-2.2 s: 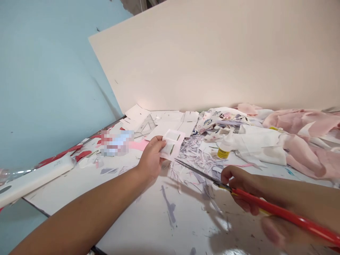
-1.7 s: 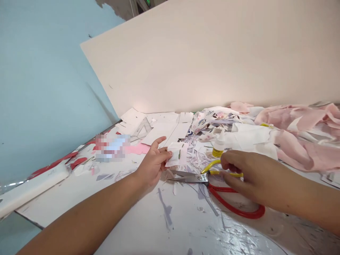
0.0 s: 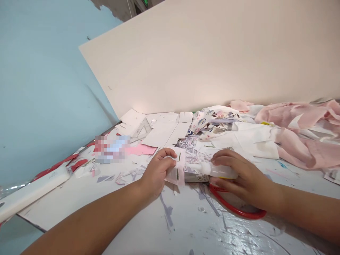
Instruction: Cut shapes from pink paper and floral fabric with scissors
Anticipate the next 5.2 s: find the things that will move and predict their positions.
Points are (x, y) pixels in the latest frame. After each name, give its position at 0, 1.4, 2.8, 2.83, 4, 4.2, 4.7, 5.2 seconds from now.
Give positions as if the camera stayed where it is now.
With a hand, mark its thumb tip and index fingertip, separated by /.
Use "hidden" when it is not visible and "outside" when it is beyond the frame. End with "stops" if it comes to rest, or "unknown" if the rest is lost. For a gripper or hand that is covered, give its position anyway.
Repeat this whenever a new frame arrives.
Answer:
small pale pink and lilac fabric piece: (177, 169) (179, 180) (180, 181) (180, 181) (181, 182) (181, 182) (181, 183) (179, 180)
glue bottle with yellow label: (217, 170) (192, 137) (190, 142) (190, 142) (191, 143) (191, 143) (191, 143) (188, 140)
left hand: (174, 163)/(173, 157) (177, 168)/(179, 162) (178, 169)/(180, 164) (178, 169)/(180, 164) (179, 171)/(181, 164) (179, 171)/(181, 164) (180, 171)/(180, 164) (177, 169)/(178, 161)
right hand: (214, 178)/(212, 167) (190, 138)/(190, 121) (189, 138)/(190, 138) (189, 138)/(190, 138) (187, 142)/(190, 139) (188, 142)/(191, 139) (186, 144)/(191, 139) (189, 142)/(183, 135)

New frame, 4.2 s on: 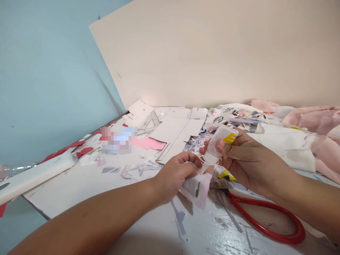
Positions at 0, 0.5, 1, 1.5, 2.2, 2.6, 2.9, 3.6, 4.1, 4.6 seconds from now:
glue bottle with yellow label: (219, 144) (219, 143) (214, 139) (219, 137) (220, 136) (218, 136) (220, 138) (216, 139) stops
right hand: (216, 142)/(220, 139) (214, 145)/(218, 138) (217, 141)/(208, 133) (223, 133)/(210, 131) (223, 130)/(218, 133) (217, 134)/(213, 130) (218, 136)/(214, 136) (216, 138)/(213, 137) (217, 140)/(217, 144) (216, 141)/(213, 140)

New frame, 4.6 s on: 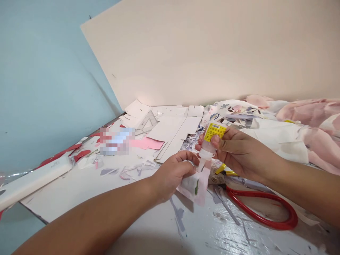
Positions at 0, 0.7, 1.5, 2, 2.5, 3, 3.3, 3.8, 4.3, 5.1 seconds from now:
small pale pink and lilac fabric piece: (195, 183) (195, 182) (195, 180) (194, 181) (195, 184) (200, 176) (201, 178) (192, 181) (194, 165) (201, 168)
glue bottle with yellow label: (212, 138) (212, 138) (218, 131) (215, 135) (213, 147) (221, 131) (220, 136) (222, 176) (219, 134) (210, 143)
left hand: (193, 172)/(195, 165) (194, 171)/(195, 165) (191, 163)/(195, 160) (190, 161)/(194, 160) (193, 168)/(196, 162) (194, 170)/(196, 160) (193, 168)/(197, 160) (191, 162)/(191, 157) (188, 159)/(188, 152) (197, 171)/(198, 152)
right hand: (211, 137)/(208, 137) (209, 139)/(209, 139) (216, 127)/(213, 126) (212, 134)/(211, 131) (209, 163)/(206, 147) (218, 131)/(218, 130) (215, 139)/(218, 137) (215, 182)/(207, 164) (211, 144)/(210, 137) (205, 157)/(209, 149)

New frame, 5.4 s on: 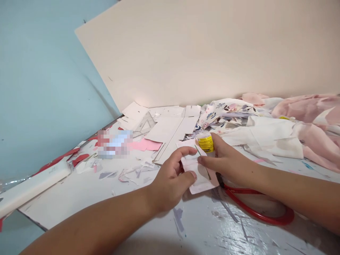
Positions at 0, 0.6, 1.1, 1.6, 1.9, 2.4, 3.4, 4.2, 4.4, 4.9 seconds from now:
small pale pink and lilac fabric piece: (199, 169) (189, 161) (201, 161) (224, 177) (227, 182) (226, 183) (225, 170) (213, 169) (218, 170) (226, 174)
glue bottle with yellow label: (205, 143) (210, 139) (214, 138) stops
left hand: (195, 174)/(196, 153) (183, 160)/(184, 152) (197, 182)/(194, 152) (208, 210)/(221, 167) (212, 217)/(227, 172) (207, 219)/(227, 174) (197, 202)/(214, 168) (203, 169)/(200, 159) (202, 173)/(209, 159) (208, 185)/(203, 155)
right hand: (199, 157)/(204, 148) (215, 139)/(210, 138) (208, 158)/(207, 159) (230, 176)/(228, 178) (240, 185)/(237, 187) (235, 191)/(226, 188) (237, 180)/(232, 168) (224, 172)/(219, 168) (225, 172)/(216, 165) (227, 179)/(219, 167)

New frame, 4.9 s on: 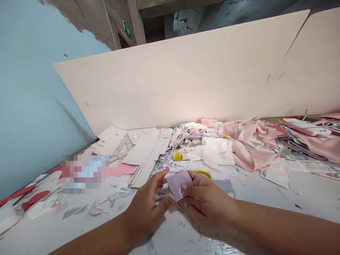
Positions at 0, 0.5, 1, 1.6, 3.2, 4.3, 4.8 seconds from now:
small pale pink and lilac fabric piece: (180, 185) (178, 186) (177, 189) (179, 197) hidden (273, 173) (278, 176)
small notched pink paper: (122, 169) (122, 169) (122, 169) (122, 169) (122, 169) (124, 171) (143, 175)
left hand: (170, 197)/(168, 173) (174, 197)/(171, 177) (170, 186)/(172, 182) (171, 192)/(175, 193) (166, 193)/(172, 189) (120, 173)/(119, 165) unknown
right hand: (179, 188)/(177, 181) (176, 189)/(177, 186) (177, 186)/(178, 187) (177, 188)/(182, 195) (285, 134)/(300, 122) (266, 175)/(263, 172) (271, 181)/(271, 180)

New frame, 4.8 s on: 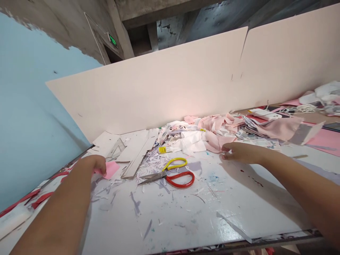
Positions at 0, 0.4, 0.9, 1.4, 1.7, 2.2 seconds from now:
small notched pink paper: (131, 167) (149, 165) (189, 161) (186, 153) (186, 153) (184, 148)
right hand: (223, 156)/(226, 156) (221, 157)/(222, 156) (193, 157)/(193, 152) (196, 154)/(202, 151) (197, 153)/(200, 148) (195, 153)/(199, 149)

